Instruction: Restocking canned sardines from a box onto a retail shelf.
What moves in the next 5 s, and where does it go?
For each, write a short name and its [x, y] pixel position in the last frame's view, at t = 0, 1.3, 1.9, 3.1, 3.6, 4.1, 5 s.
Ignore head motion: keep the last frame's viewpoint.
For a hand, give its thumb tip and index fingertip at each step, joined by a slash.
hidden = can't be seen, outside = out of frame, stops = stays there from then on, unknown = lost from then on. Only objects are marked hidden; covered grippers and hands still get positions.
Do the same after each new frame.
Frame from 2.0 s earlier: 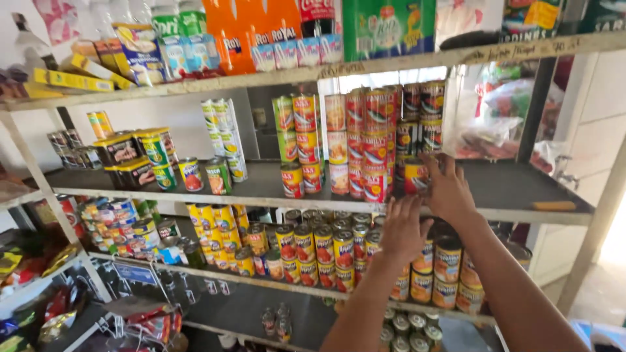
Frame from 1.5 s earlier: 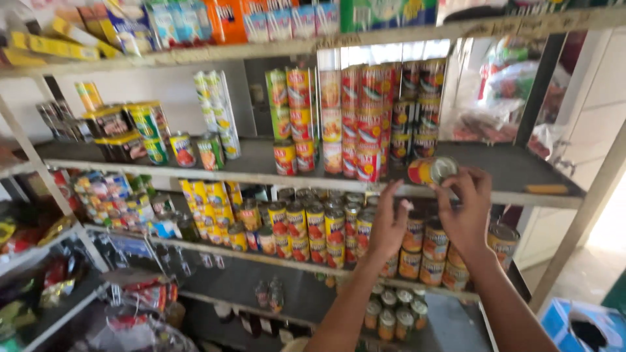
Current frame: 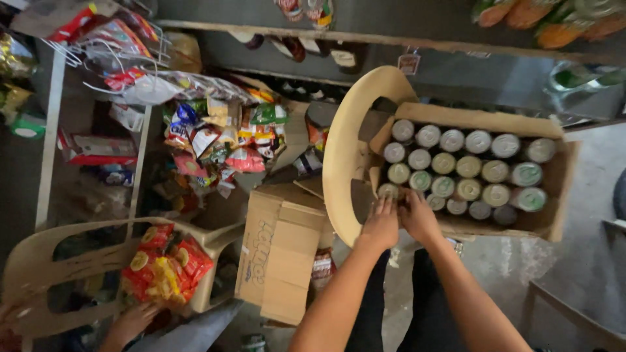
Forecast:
red and yellow sardine can: [388, 194] hidden hidden hidden [388, 209] stops
black sardine can: hidden hidden hidden hidden [442, 217] [410, 205] hidden

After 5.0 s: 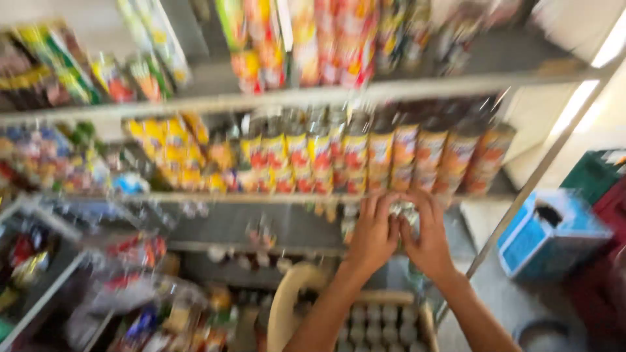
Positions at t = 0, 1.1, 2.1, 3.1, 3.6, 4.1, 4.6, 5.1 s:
black sardine can: hidden [452, 92] outside outside hidden hidden hidden hidden
black sardine can: [399, 58] [399, 58] [399, 58] [399, 58] [399, 58] [399, 58] [405, 74] [432, 142]
left hand: [393, 218]/[397, 194] [424, 122]/[404, 89] outside outside/[355, 350] [396, 257]/[395, 248] [438, 102]/[427, 79] [415, 117]/[393, 80] [444, 158]/[433, 122]
right hand: [401, 220]/[405, 196] [444, 107]/[475, 89] outside/[379, 347] outside/[377, 339] [401, 259]/[401, 245] [447, 102]/[451, 72] [412, 83]/[423, 63] [450, 162]/[470, 146]

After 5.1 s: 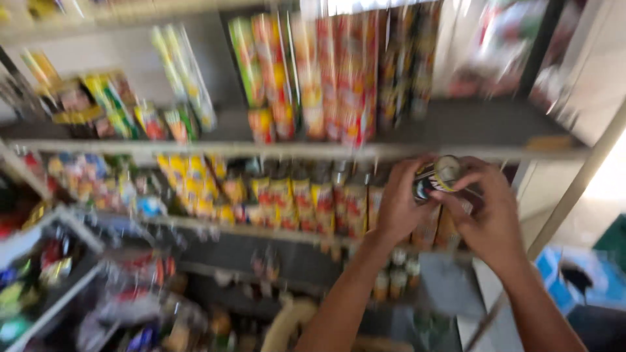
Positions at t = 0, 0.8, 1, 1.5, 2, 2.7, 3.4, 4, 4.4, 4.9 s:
black sardine can: [437, 179] outside outside outside hidden hidden hidden hidden hidden hidden
black sardine can: [393, 70] [393, 70] [393, 70] [393, 70] [393, 70] [393, 70] [401, 67] [417, 70] [421, 72] [449, 49]
black sardine can: [390, 106] [390, 106] [390, 106] [390, 106] [390, 106] [390, 106] [392, 104] [403, 105] [416, 114] [417, 119]
left hand: [440, 194]/[426, 158] outside outside outside [383, 293]/[381, 280] [425, 141]/[405, 100] [428, 141]/[391, 112] [424, 146]/[403, 119] [425, 148]/[423, 121] [422, 153]/[429, 134]
right hand: [439, 197]/[459, 183] outside outside outside [387, 290]/[388, 278] [413, 99]/[432, 50] [390, 101]/[422, 41] [400, 102]/[426, 58] [412, 102]/[423, 68] [428, 70]/[445, 61]

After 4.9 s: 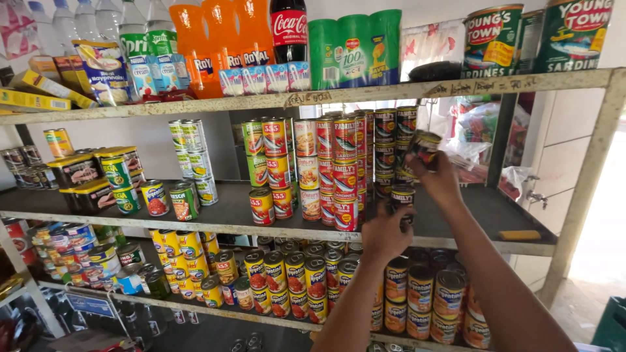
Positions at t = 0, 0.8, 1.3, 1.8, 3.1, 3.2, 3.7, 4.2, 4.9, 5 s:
black sardine can: [423, 152] outside outside outside hidden hidden hidden hidden outside outside
black sardine can: [402, 201] hidden hidden hidden [399, 198] [402, 200] [407, 258] outside outside outside
left hand: [408, 226]/[412, 211] outside outside outside [405, 234]/[397, 218] [407, 239]/[396, 217] [416, 279]/[395, 237] outside outside outside
right hand: [408, 162]/[421, 155] outside outside outside [401, 205]/[404, 180] [398, 207]/[401, 185] [410, 262]/[427, 235] outside outside outside

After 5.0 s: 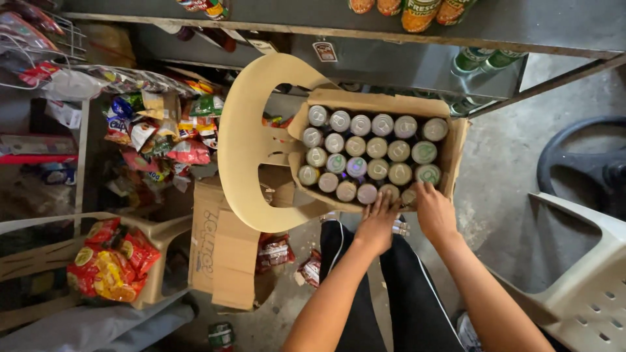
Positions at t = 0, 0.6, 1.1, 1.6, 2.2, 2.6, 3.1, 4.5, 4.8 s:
black sardine can: [409, 197] [420, 217] stops
red sardine can: hidden hidden hidden hidden hidden [385, 46] [355, 184] hidden hidden
left hand: [385, 228]/[397, 198] [400, 192]/[402, 163] unknown
right hand: [418, 197]/[415, 189] [422, 184]/[421, 170] unknown

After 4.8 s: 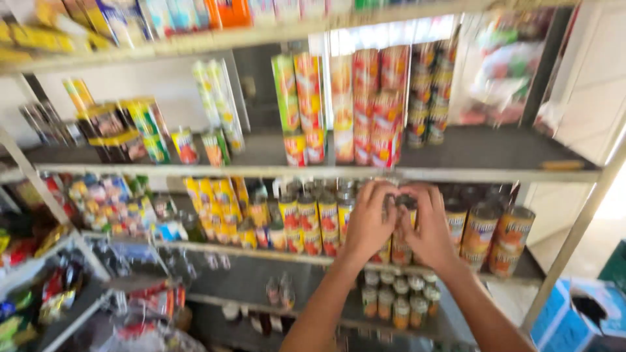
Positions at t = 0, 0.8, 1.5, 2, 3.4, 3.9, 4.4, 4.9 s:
red sardine can: [387, 110] [377, 111] [374, 304] outside outside stops
left hand: [390, 204]/[393, 192] [399, 195]/[389, 161] [364, 296]/[382, 298] outside outside/[422, 346] outside/[417, 345] outside/[414, 345] outside/[406, 347]
right hand: [404, 209]/[405, 189] [373, 127]/[391, 93] [375, 335]/[385, 282] outside outside outside stops

